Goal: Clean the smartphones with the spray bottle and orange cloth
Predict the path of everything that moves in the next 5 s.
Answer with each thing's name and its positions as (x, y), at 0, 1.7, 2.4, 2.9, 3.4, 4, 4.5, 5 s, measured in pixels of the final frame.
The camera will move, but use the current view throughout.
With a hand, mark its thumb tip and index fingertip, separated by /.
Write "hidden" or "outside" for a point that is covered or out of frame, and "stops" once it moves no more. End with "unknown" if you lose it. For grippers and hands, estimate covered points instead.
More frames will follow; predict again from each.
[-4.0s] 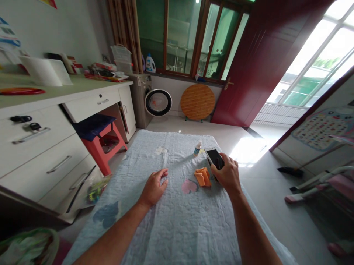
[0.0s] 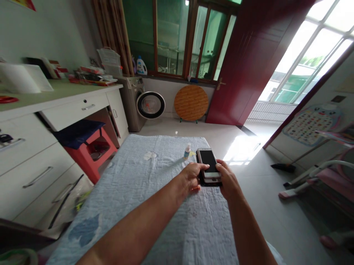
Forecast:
white smartphone: (209, 163) (123, 171) (124, 170) (125, 170) (124, 165) (162, 173) (165, 177) (163, 178)
stack of smartphones: (209, 170) (117, 180) (117, 179) (117, 180) (114, 176) stops
left hand: (208, 166)/(209, 165) (123, 162)/(128, 172) (117, 161)/(123, 160) (116, 161)/(122, 160) (119, 159)/(120, 155) (167, 191)/(155, 164) (171, 192)/(161, 167) (168, 192)/(158, 168)
right hand: (216, 165)/(214, 161) (130, 174)/(131, 166) (126, 172)/(133, 162) (123, 174)/(135, 163) (125, 170)/(134, 157) (168, 172)/(167, 163) (171, 176)/(168, 173) (187, 181)/(188, 175)

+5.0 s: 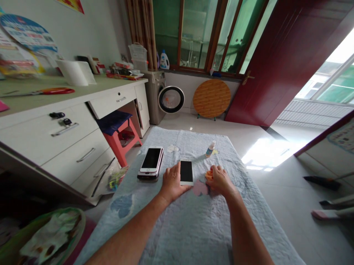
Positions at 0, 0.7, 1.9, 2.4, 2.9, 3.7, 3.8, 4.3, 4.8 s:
white smartphone: (186, 172) (191, 175) stops
orange cloth: (210, 177) (198, 170) (198, 163) (188, 161) (201, 162) (190, 164) (189, 166) (190, 184) (197, 165)
left hand: (190, 187)/(181, 162) (197, 190)/(189, 172) (197, 189)/(190, 172) (197, 189)/(191, 172) (197, 191)/(192, 173) (198, 191)/(188, 164) (197, 191)/(186, 162) (196, 190)/(189, 166) (196, 191)/(189, 167)
right hand: (210, 179)/(211, 173) (198, 170)/(196, 168) (198, 163)/(196, 164) (188, 161)/(186, 162) (202, 164)/(200, 164) (190, 164)/(187, 165) (190, 167)/(187, 169) (195, 186)/(187, 188) (198, 165)/(195, 166)

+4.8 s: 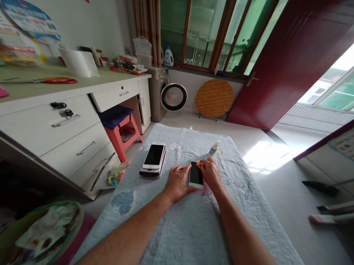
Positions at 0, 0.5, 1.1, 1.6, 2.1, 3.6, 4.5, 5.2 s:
orange cloth: (200, 164) (194, 176) (202, 185) (192, 182) (203, 186) (200, 185) (205, 173) (205, 170)
right hand: (201, 164)/(198, 164) (194, 177)/(190, 178) (206, 186)/(199, 187) (194, 183)/(190, 186) (207, 186)/(201, 188) (203, 187)/(197, 187) (205, 170)/(204, 172) (205, 165)/(203, 168)

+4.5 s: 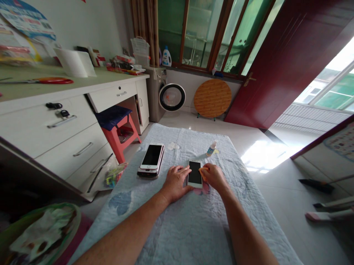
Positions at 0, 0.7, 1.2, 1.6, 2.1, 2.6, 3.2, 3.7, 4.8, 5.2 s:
orange cloth: (203, 173) (203, 170) (207, 182) (205, 174) (202, 168) (205, 176) (208, 188) (204, 190) (193, 158) (190, 158)
right hand: (203, 170)/(202, 171) (203, 165)/(201, 167) (205, 179)/(204, 182) (205, 171)/(203, 172) (203, 165)/(200, 163) (205, 173)/(202, 173) (206, 184)/(203, 184) (202, 188)/(199, 187) (192, 158)/(193, 159) (192, 158)/(192, 159)

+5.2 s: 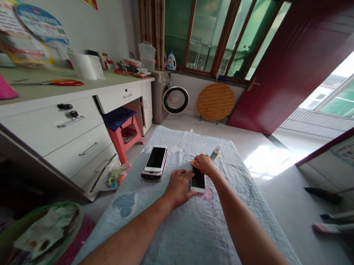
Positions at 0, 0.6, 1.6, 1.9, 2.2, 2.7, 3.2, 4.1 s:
orange cloth: (193, 162) (198, 163) (191, 169) (190, 161) (190, 166) hidden hidden (201, 172)
left hand: (197, 193)/(196, 176) (197, 193)/(196, 176) (197, 194)/(195, 176) (198, 194)/(194, 176) (197, 194)/(194, 175) (196, 190)/(188, 165) (192, 187)/(188, 164) (199, 191)/(194, 168)
right hand: (196, 162)/(195, 162) (200, 162)/(198, 164) (191, 171)/(190, 172) (190, 164)/(190, 164) (191, 168)/(190, 169) (190, 178)/(189, 180) (191, 188)/(190, 194) (205, 170)/(200, 172)

